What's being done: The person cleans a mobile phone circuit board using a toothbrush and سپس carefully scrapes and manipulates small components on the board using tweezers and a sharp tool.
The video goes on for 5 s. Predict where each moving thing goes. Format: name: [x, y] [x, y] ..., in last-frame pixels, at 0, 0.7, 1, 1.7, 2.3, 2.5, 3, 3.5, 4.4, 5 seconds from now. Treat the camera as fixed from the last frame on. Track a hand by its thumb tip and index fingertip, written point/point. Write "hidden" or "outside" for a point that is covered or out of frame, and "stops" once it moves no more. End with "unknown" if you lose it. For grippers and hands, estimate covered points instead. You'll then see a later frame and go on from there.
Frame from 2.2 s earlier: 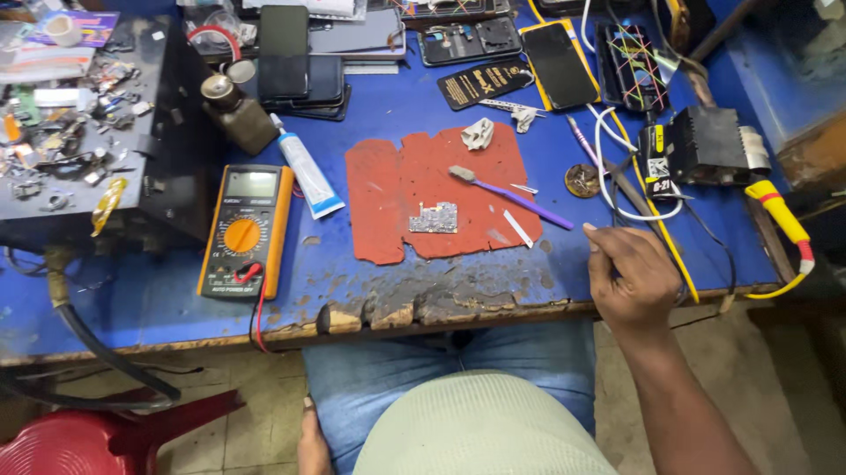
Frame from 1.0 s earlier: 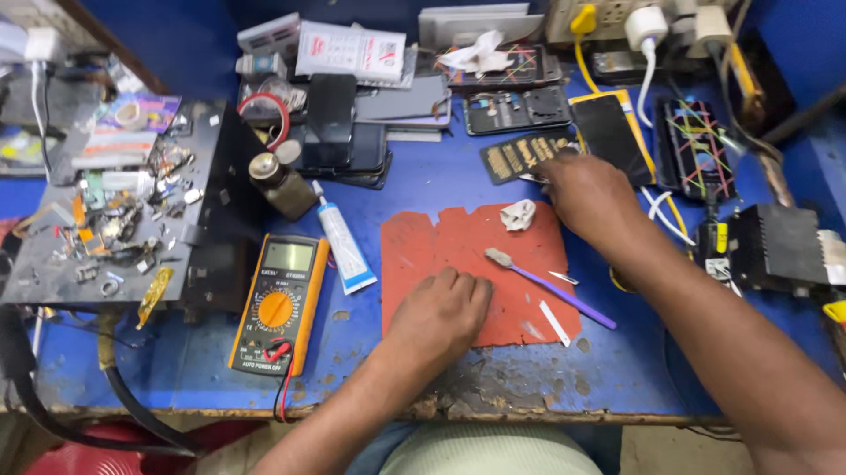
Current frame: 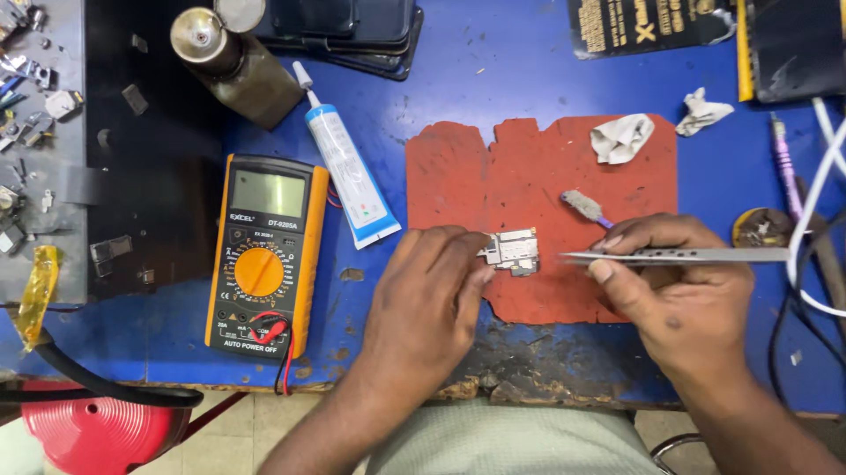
small phone circuit board: [512, 252] [505, 250] [506, 250] [502, 264] [517, 282] [521, 278] stops
metal tweezers: [674, 256] [586, 293] [591, 287] [668, 263] [744, 239] [668, 294] [600, 296] [577, 358] [559, 365] [600, 323]
left hand: [485, 272]/[484, 243] [489, 288]/[489, 225] [489, 288]/[489, 221] [485, 286]/[493, 222] [511, 305]/[525, 221] [538, 316]/[513, 222] [526, 312]/[517, 219] [530, 312]/[518, 220] [523, 311]/[520, 219] [520, 316]/[515, 218]
right hand: [605, 264]/[620, 245] [532, 285]/[557, 274] [541, 283]/[561, 272] [638, 251]/[638, 219] [693, 262]/[695, 206] [602, 298]/[599, 273] [584, 294]/[565, 286] [551, 306]/[556, 311] [544, 320]/[543, 308] [589, 298]/[560, 293]

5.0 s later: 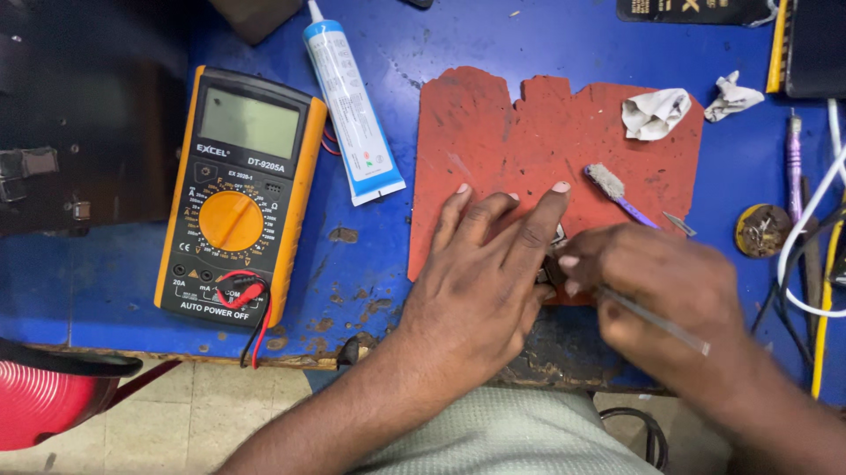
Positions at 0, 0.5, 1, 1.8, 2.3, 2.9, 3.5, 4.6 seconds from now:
metal tweezers: [641, 313] [593, 355] [749, 266] [671, 299] [658, 299] [646, 311] [592, 352] [589, 351]
right hand: [612, 280]/[585, 273] [559, 296]/[568, 290] [675, 281]/[685, 277] [589, 276]/[610, 261] [581, 283]/[585, 264] [582, 283]/[602, 266] [556, 317]/[571, 303] [559, 303]/[560, 288]

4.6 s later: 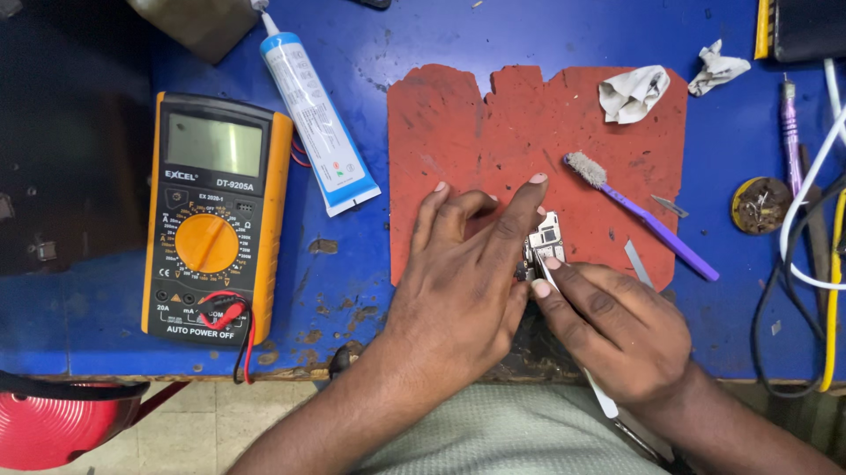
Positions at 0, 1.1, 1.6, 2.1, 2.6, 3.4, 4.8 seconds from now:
metal tweezers: [578, 346] [601, 337] [576, 343] [580, 342] [590, 336] [584, 334] [579, 325]
left hand: [525, 283]/[534, 175] [531, 288]/[537, 181] [529, 286]/[541, 191] [526, 287]/[537, 246] [528, 289]/[542, 246] [527, 285]/[534, 244] [517, 296]/[530, 260]
right hand: [548, 297]/[545, 282] [550, 302]/[564, 283] [546, 296]/[559, 296] [553, 298]/[558, 290] [553, 296]/[567, 288] [548, 287]/[564, 285] [549, 284]/[551, 268]

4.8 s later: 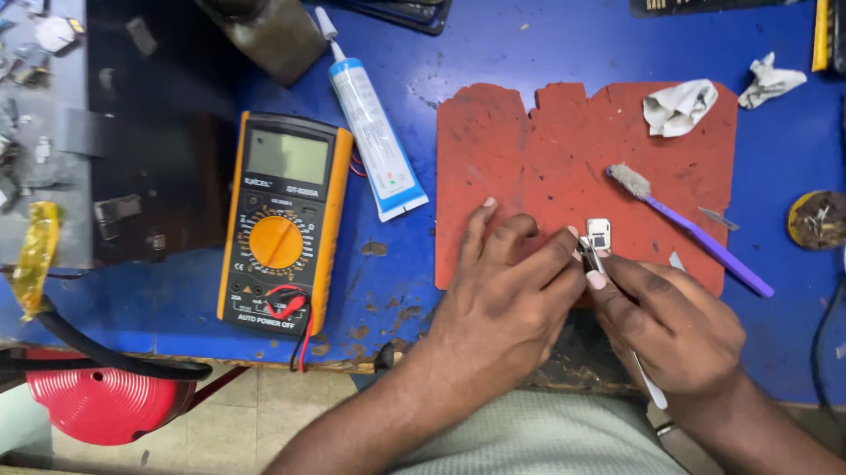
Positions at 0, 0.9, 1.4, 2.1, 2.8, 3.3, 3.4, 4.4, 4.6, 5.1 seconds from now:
small phone circuit board: [595, 243] [596, 246] [605, 253] [611, 267] [606, 251] [602, 248] stops
metal tweezers: [627, 335] [663, 332] [745, 285] [767, 311] [673, 307] [672, 313] [671, 314] [680, 311] [675, 305] [667, 310]
left hand: [563, 303]/[577, 267] [557, 299]/[579, 253] [592, 296]/[588, 261] [582, 269]/[601, 246] [569, 263]/[593, 231] [564, 260]/[588, 229] stops
right hand: [596, 293]/[598, 277] [608, 286]/[614, 268] [714, 312]/[770, 314] [722, 301]/[739, 270] [628, 288]/[646, 258] [626, 290]/[641, 270] [625, 291]/[636, 272] [627, 281]/[641, 271] [627, 283]/[638, 269] [625, 283]/[645, 284]

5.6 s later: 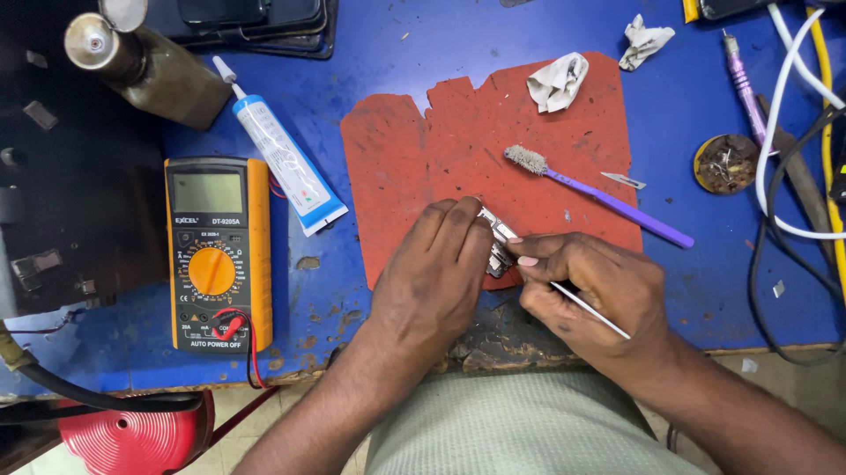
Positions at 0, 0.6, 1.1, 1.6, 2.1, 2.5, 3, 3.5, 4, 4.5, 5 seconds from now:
small phone circuit board: [498, 241] [498, 244] [502, 240] [507, 246] [505, 243] [510, 242] [487, 246] stops
metal tweezers: [572, 296] [570, 295] [570, 298] [572, 303] [572, 304] [599, 285] [597, 288] [553, 303] [564, 307] [554, 307] [546, 323]
left hand: [472, 263]/[480, 224] [475, 263]/[478, 227] [478, 262]/[483, 215] [478, 262]/[491, 220] [484, 259]/[487, 220] [475, 256]/[488, 225] [495, 269]/[471, 212] stops
right hand: [529, 280]/[544, 268] [525, 273]/[539, 267] [530, 281]/[545, 269] [531, 284]/[551, 275] [531, 280]/[553, 275] [550, 276]/[558, 263] [553, 278]/[559, 260] [518, 288]/[526, 276] [526, 289]/[535, 281] [518, 291]/[520, 274] [511, 290]/[521, 282]

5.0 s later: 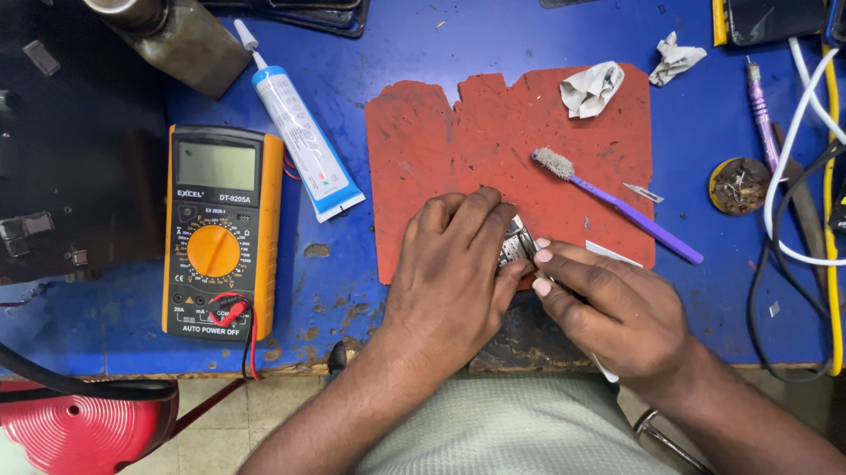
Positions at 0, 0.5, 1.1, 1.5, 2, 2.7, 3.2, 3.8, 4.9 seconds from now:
metal tweezers: [576, 323] [714, 189] [691, 271] [593, 270] [551, 285] [601, 235] [632, 238] [570, 271] [565, 262]
left hand: [522, 268]/[507, 205] [525, 272]/[511, 208] [534, 291]/[527, 199] [536, 294]/[535, 208] [507, 307]/[511, 282] [505, 300]/[511, 279] [508, 304]/[528, 269] [510, 310]/[524, 281] [514, 303]/[522, 275]
right hand: [540, 289]/[553, 282] [652, 309]/[661, 286] [629, 249]/[645, 239] [567, 267]/[569, 228] [544, 265]/[546, 240] [570, 243]/[562, 229] [609, 234]/[592, 211] [555, 267]/[545, 231] [542, 244]/[548, 239]

